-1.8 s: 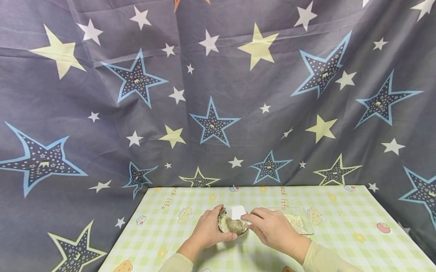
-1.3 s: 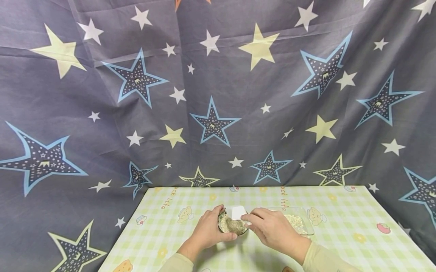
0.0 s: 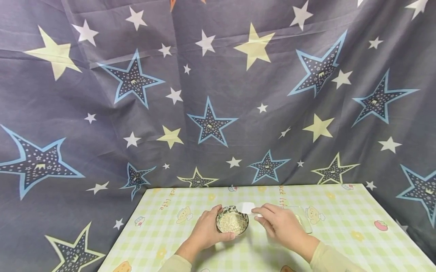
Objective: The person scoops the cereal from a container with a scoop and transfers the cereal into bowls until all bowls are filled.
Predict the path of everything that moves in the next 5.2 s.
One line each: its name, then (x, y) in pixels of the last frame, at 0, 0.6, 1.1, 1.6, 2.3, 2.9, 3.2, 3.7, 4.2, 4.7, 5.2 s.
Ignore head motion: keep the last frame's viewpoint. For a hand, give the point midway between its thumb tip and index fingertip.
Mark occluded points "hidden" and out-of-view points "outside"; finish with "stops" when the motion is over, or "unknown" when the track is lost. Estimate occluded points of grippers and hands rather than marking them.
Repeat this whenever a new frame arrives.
white plastic scoop: (251, 209) (273, 205) (289, 206) (298, 208) (302, 213) (299, 215) stops
left hand: (223, 218) (223, 218) (231, 216) (251, 218) (267, 217) stops
right hand: (247, 213) (270, 208) (288, 208) (298, 209) (300, 207) (301, 206) (302, 206) (302, 208) (299, 211) (302, 215) (305, 215)

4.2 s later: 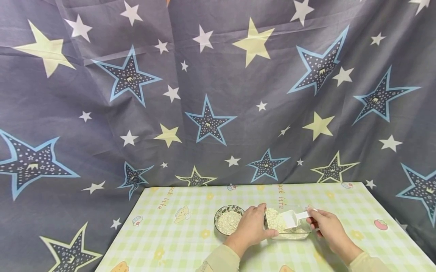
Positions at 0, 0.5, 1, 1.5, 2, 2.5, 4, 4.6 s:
white plastic scoop: (294, 218) (294, 219) (296, 217) (297, 215) (300, 211) (301, 207) (264, 200) (252, 201)
right hand: (298, 210) (301, 214) (304, 214) (307, 212) (311, 210) (311, 207) (274, 196) (262, 195)

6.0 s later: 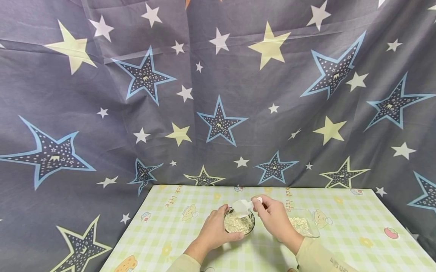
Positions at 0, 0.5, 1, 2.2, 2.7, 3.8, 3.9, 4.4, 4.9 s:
white plastic scoop: (245, 206) (244, 213) (245, 213) (247, 212) (257, 207) (304, 204) (305, 204) (310, 211) (296, 209)
left hand: (230, 218) (230, 217) (229, 218) (230, 217) (230, 218) (256, 216) (259, 217) (273, 220) (274, 219)
right hand: (246, 201) (242, 216) (242, 217) (245, 216) (256, 211) (305, 204) (307, 204) (311, 206) (300, 205)

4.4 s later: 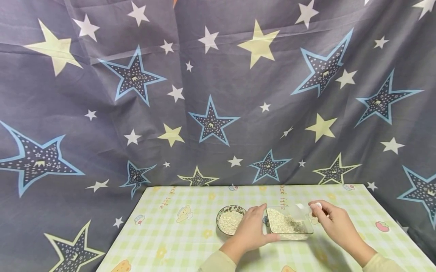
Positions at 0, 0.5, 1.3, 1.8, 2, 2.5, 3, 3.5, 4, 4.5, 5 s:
white plastic scoop: (302, 209) (289, 207) (289, 215) (292, 218) (292, 218) (298, 212) (300, 205) (295, 199) (281, 194) (269, 195) (259, 196)
left hand: (267, 218) (268, 218) (266, 214) (266, 215) (266, 215) (267, 215) (260, 212) (227, 214) (223, 217) stops
right hand: (303, 203) (293, 203) (288, 208) (298, 213) (300, 214) (308, 213) (309, 209) (306, 201) (293, 193) (280, 191) (268, 190)

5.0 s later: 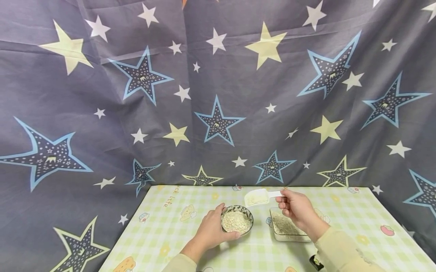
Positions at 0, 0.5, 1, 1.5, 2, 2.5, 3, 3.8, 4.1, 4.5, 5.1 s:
white plastic scoop: (263, 196) (256, 197) (255, 199) (254, 201) (246, 208) (245, 208) (267, 202) (312, 213) (310, 217) (305, 219) (300, 222)
left hand: (226, 217) (226, 217) (226, 217) (226, 217) (226, 217) (226, 217) (226, 217) (265, 219) (276, 226) (275, 226) (271, 218)
right hand: (273, 191) (265, 191) (261, 192) (258, 196) (246, 209) (247, 211) (269, 202) (315, 203) (315, 206) (310, 209) (307, 217)

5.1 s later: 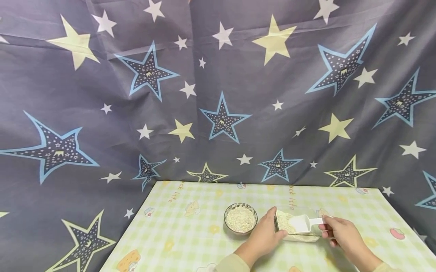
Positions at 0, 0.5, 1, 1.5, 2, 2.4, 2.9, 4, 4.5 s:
white plastic scoop: (305, 223) (299, 221) (302, 220) (312, 216) (312, 212) (311, 208) (283, 203) (255, 212) (257, 210)
left hand: (275, 218) (275, 217) (274, 216) (275, 216) (275, 217) (269, 213) (228, 215) stops
right hand: (313, 218) (308, 219) (311, 219) (323, 219) (324, 217) (322, 212) (296, 202) (262, 204) (261, 203)

